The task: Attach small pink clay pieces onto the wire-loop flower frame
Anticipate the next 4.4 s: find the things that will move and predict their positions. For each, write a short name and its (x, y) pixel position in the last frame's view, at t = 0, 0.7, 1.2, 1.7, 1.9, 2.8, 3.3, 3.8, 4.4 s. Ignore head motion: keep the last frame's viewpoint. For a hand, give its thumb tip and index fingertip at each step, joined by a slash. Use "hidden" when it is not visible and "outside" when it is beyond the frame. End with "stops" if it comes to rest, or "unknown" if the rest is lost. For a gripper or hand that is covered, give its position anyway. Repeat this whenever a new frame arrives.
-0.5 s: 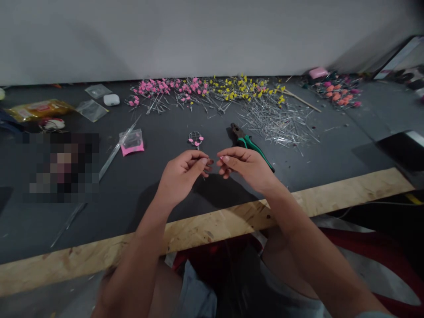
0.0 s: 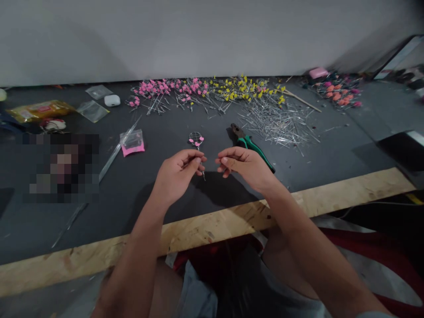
left hand: (202, 159)/(205, 158) (204, 175)/(209, 178) (204, 158)/(205, 162) (158, 154)/(164, 151) (154, 154)/(158, 150) (212, 181)/(211, 176) (197, 166)/(198, 166) (175, 159)/(177, 157) (177, 160)/(178, 160)
right hand: (222, 160)/(220, 158) (223, 158)/(222, 158) (223, 157)/(221, 158) (215, 165)/(216, 166) (215, 165)/(213, 165) (207, 169)/(212, 178) (211, 162)/(205, 174) stops

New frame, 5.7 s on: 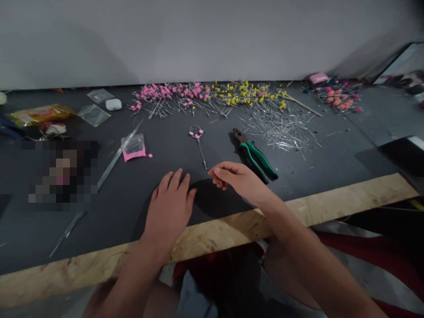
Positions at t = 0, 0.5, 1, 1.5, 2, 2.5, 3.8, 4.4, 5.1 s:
tiny pink clay piece: hidden hidden hidden (171, 169) (174, 173) (174, 171) (177, 179) (178, 178) (174, 173)
left hand: (192, 190)/(188, 176) (180, 169)/(183, 170) (182, 182)/(176, 170) (187, 183)/(174, 166) (182, 191)/(174, 176) (182, 184)/(171, 169) (179, 184)/(175, 173) (178, 179)/(179, 179) (177, 195)/(171, 174)

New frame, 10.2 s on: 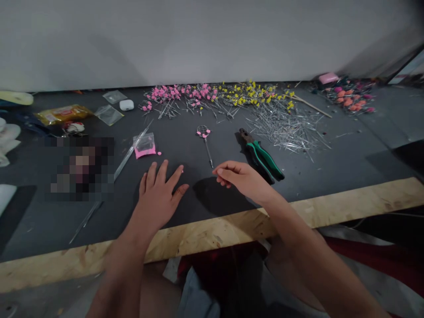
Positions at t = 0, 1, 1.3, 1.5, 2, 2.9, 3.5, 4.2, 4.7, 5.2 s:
wire-loop flower frame: (205, 138) (205, 138) (205, 138) (205, 138) (205, 138) (205, 138) (205, 138) (205, 139) (192, 167) (191, 168)
tiny pink clay piece: hidden (178, 172) (177, 172) (175, 174) (180, 178) (219, 187) (216, 187) (183, 161) (181, 158) (168, 159)
left hand: (184, 186)/(181, 170) (168, 179)/(177, 168) (170, 175)/(180, 170) (172, 175)/(177, 171) (181, 179)/(182, 179) (216, 193)/(220, 187) (217, 193)/(223, 185) (185, 164)/(184, 159) (184, 161)/(183, 157) (171, 163)/(170, 158)
right hand: (219, 172)/(213, 175) (219, 171)/(213, 175) (219, 171)/(214, 175) (219, 171)/(214, 174) (220, 169)/(215, 174) (220, 188)/(218, 192) (220, 187)/(220, 193) (218, 170)/(205, 163) (190, 218)/(180, 210) (214, 156)/(197, 143)

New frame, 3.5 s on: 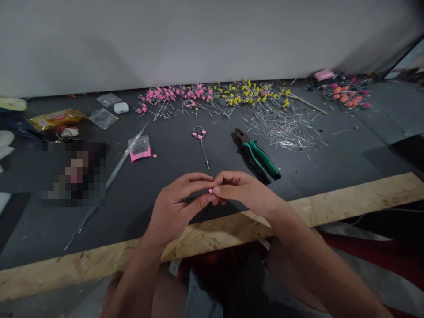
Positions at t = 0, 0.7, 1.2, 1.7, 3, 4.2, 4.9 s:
wire-loop flower frame: (201, 139) (200, 140) (187, 169) (185, 170) (201, 194) (196, 193) (195, 192)
tiny pink clay piece: (210, 190) (177, 163) (175, 161) (162, 162) (180, 181) (194, 191) (195, 191)
left hand: (211, 196)/(217, 187) (179, 167)/(179, 161) (178, 164)/(178, 160) (165, 166)/(164, 161) (181, 183)/(182, 182) (196, 193)/(197, 194) (193, 193)/(196, 195)
right hand: (213, 190)/(214, 195) (214, 172)/(201, 164) (185, 221)/(175, 214) (210, 157)/(192, 145) (217, 191)/(212, 177) (209, 195)/(207, 181) (209, 195)/(207, 180)

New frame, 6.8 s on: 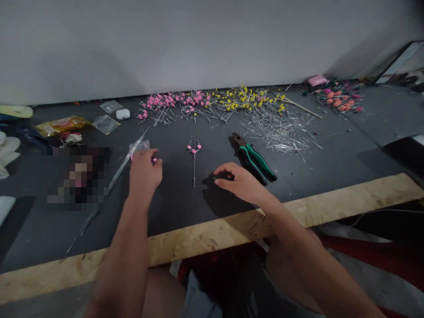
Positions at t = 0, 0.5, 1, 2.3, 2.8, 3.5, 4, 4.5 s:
small pink clay ball: (155, 160) (181, 167) (213, 176) (217, 168) (214, 171) (211, 182) (214, 186) (209, 185)
left hand: (163, 159)/(163, 152) (164, 159)/(165, 158) (210, 178)/(214, 175) (195, 182)/(198, 181) (202, 179)/(207, 174) (209, 187)/(215, 180) (212, 188)/(217, 188) (206, 185)/(208, 185)
right hand: (217, 181)/(214, 176) (215, 179)/(213, 174) (213, 177)/(211, 181) (217, 171)/(214, 165) (215, 173)/(211, 172) (212, 185)/(210, 177) stops

